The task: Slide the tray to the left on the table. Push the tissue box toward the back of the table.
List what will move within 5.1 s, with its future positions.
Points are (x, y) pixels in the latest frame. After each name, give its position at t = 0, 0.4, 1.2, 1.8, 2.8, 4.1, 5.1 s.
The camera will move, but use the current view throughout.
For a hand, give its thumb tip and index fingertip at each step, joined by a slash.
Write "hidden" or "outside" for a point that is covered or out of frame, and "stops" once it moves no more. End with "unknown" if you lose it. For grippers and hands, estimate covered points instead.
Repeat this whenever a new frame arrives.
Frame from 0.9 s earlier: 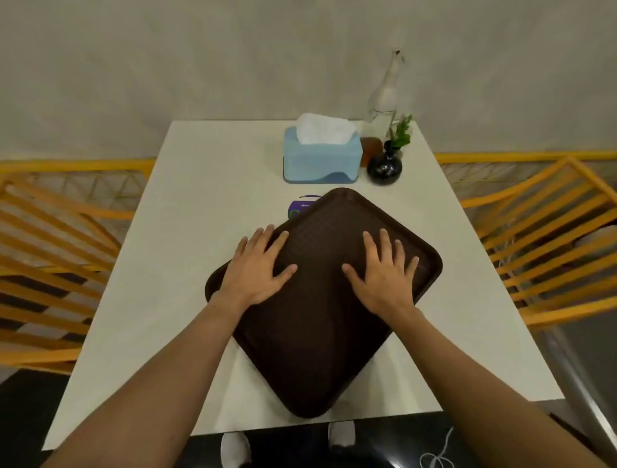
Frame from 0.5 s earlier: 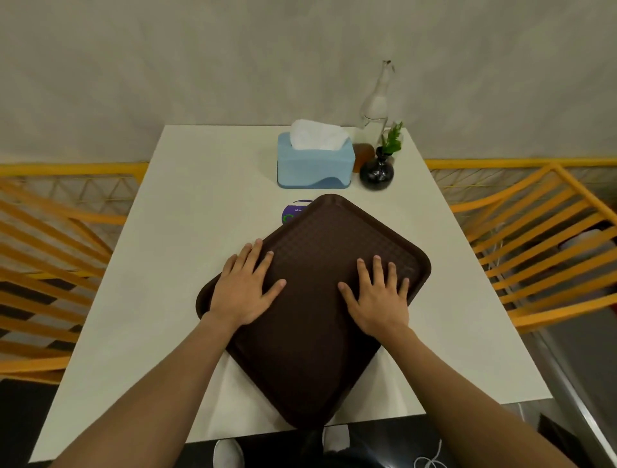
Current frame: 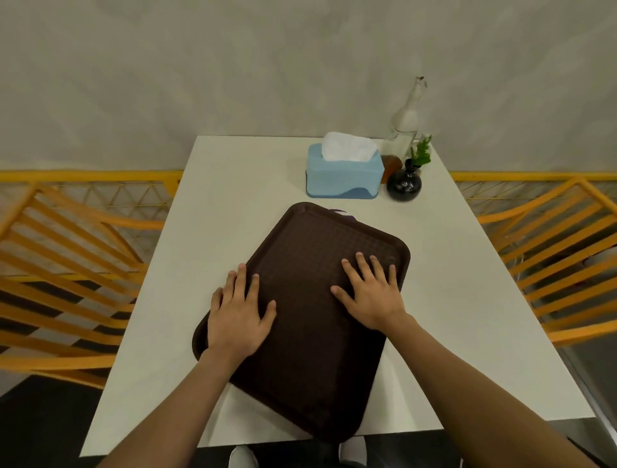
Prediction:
dark brown tray: (306, 304) (270, 308) (257, 290) (239, 274) (240, 277) (233, 265) (233, 265)
light blue tissue box: (344, 171) (344, 171) (344, 171) (344, 171) (344, 171) (344, 171) (329, 168)
left hand: (272, 300)/(253, 275) (232, 312)/(226, 281) (215, 295)/(191, 258) (195, 278)/(158, 249) (192, 292)/(155, 255) (284, 203)/(252, 169) (306, 170)/(301, 161)
right hand: (334, 283)/(346, 258) (302, 276)/(316, 248) (301, 277)/(327, 253) (278, 258)/(302, 233) (283, 283)/(310, 256) (357, 202)/(372, 189) (355, 176)/(366, 162)

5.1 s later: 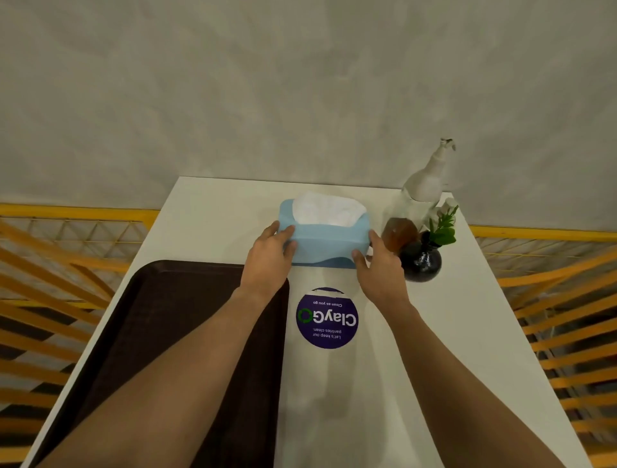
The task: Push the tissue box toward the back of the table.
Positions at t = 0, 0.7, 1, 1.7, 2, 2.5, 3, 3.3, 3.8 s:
light blue tissue box: (325, 234) (207, 224) (181, 224) (193, 197) (200, 180) (201, 176) (210, 178) stops
left hand: (293, 242)/(288, 227) (166, 230)/(166, 218) (140, 233)/(137, 214) (158, 206)/(159, 190) (168, 188)/(168, 175) (169, 185)/(166, 170) (183, 194)/(177, 188) stops
right hand: (355, 250)/(371, 231) (237, 244)/(254, 219) (210, 245)/(233, 219) (219, 210)/(235, 190) (227, 190)/(241, 173) (228, 185)/(243, 169) (225, 192)/(243, 187) (226, 194)/(246, 186) (222, 197)/(243, 184)

